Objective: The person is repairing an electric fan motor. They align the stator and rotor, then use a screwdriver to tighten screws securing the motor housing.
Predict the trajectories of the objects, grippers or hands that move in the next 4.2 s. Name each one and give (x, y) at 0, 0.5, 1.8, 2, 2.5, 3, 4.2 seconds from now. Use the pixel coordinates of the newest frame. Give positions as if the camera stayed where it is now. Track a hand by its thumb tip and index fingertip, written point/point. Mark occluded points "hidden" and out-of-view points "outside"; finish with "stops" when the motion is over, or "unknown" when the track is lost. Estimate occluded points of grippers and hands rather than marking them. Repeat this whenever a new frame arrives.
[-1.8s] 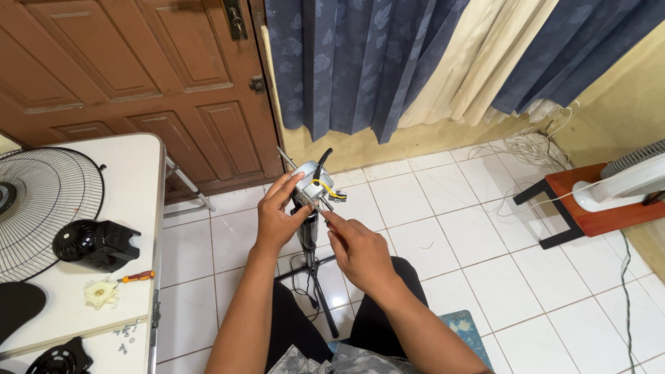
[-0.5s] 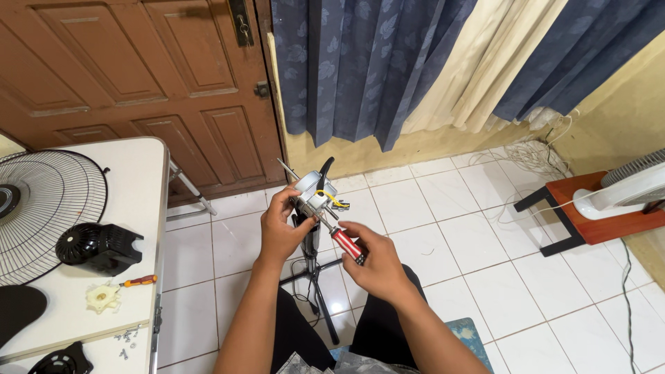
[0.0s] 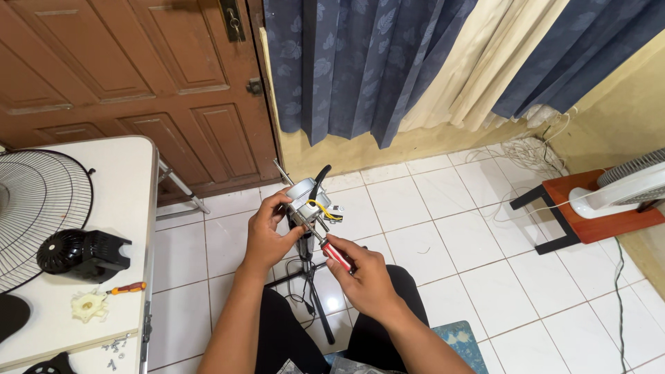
red and white striped screwdriver: (331, 249) (329, 248) (355, 228) (350, 229) (347, 230) (346, 230) (343, 227)
left hand: (305, 227)/(291, 199) (308, 223)/(293, 197) (299, 217)/(310, 178) (304, 217)/(315, 180) (315, 216)/(316, 181) (317, 213)/(314, 180) (316, 213)/(310, 180)
right hand: (330, 262)/(329, 238) (329, 260)/(327, 237) (354, 236)/(353, 215) (349, 238)/(346, 215) (347, 238)/(344, 217) (345, 238)/(343, 217) (346, 235)/(345, 227)

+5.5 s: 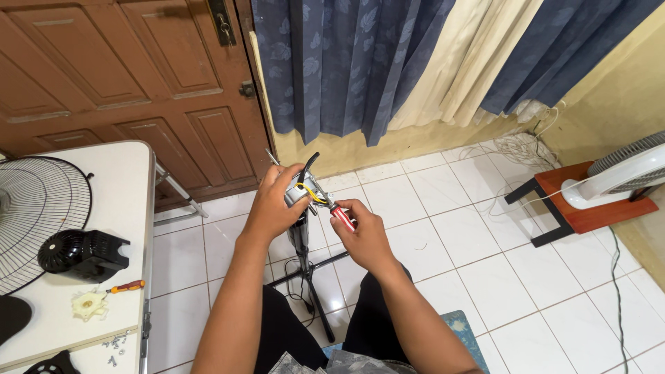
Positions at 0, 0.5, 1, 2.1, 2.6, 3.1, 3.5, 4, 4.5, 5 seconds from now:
silver fan motor: (299, 190) (298, 185) (296, 183) (286, 170) (287, 163) stops
red and white striped screwdriver: (337, 212) (358, 189) (324, 181) (327, 190) (270, 212) (153, 278) (110, 334) outside outside outside
left hand: (307, 201)/(302, 168) (309, 202)/(290, 170) (308, 197)/(284, 162) (286, 176)/(263, 155) (237, 225)/(221, 205) (130, 327)/(117, 317) outside outside outside outside
right hand: (333, 218)/(337, 205) (343, 198)/(347, 187) (309, 198)/(309, 166) (319, 193)/(315, 181) (275, 218)/(271, 200) (178, 279)/(168, 265) (145, 330)/(127, 314) outside outside (129, 357)/(120, 343)

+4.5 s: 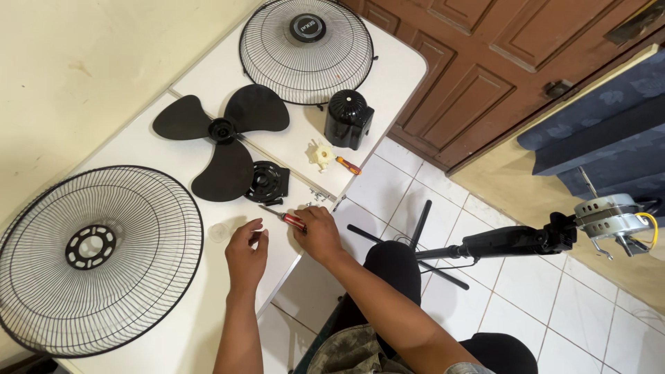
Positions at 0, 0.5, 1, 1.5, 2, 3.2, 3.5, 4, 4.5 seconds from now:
red and white striped screwdriver: (289, 219) (310, 225) stops
small metal screw: hidden hidden hidden (321, 195) (332, 188) (378, 201) (384, 201) (431, 200) (538, 247)
small metal screw: hidden hidden hidden hidden hidden hidden hidden (411, 200) (508, 220)
left hand: (266, 232)/(261, 221) (285, 227)/(282, 215) (305, 214)/(305, 204) (305, 212)/(305, 202) (306, 208)/(305, 199) (329, 205)/(326, 204) (335, 200)/(332, 200) (408, 196)/(410, 193) (504, 218)/(512, 216)
right hand: (296, 230)/(296, 212) (325, 218)/(328, 204) (332, 199)/(331, 192) (327, 200)/(328, 197) (330, 189)/(332, 189) (381, 208)/(376, 203) (384, 209)/(382, 203) (431, 204)/(429, 197) (538, 247)/(543, 247)

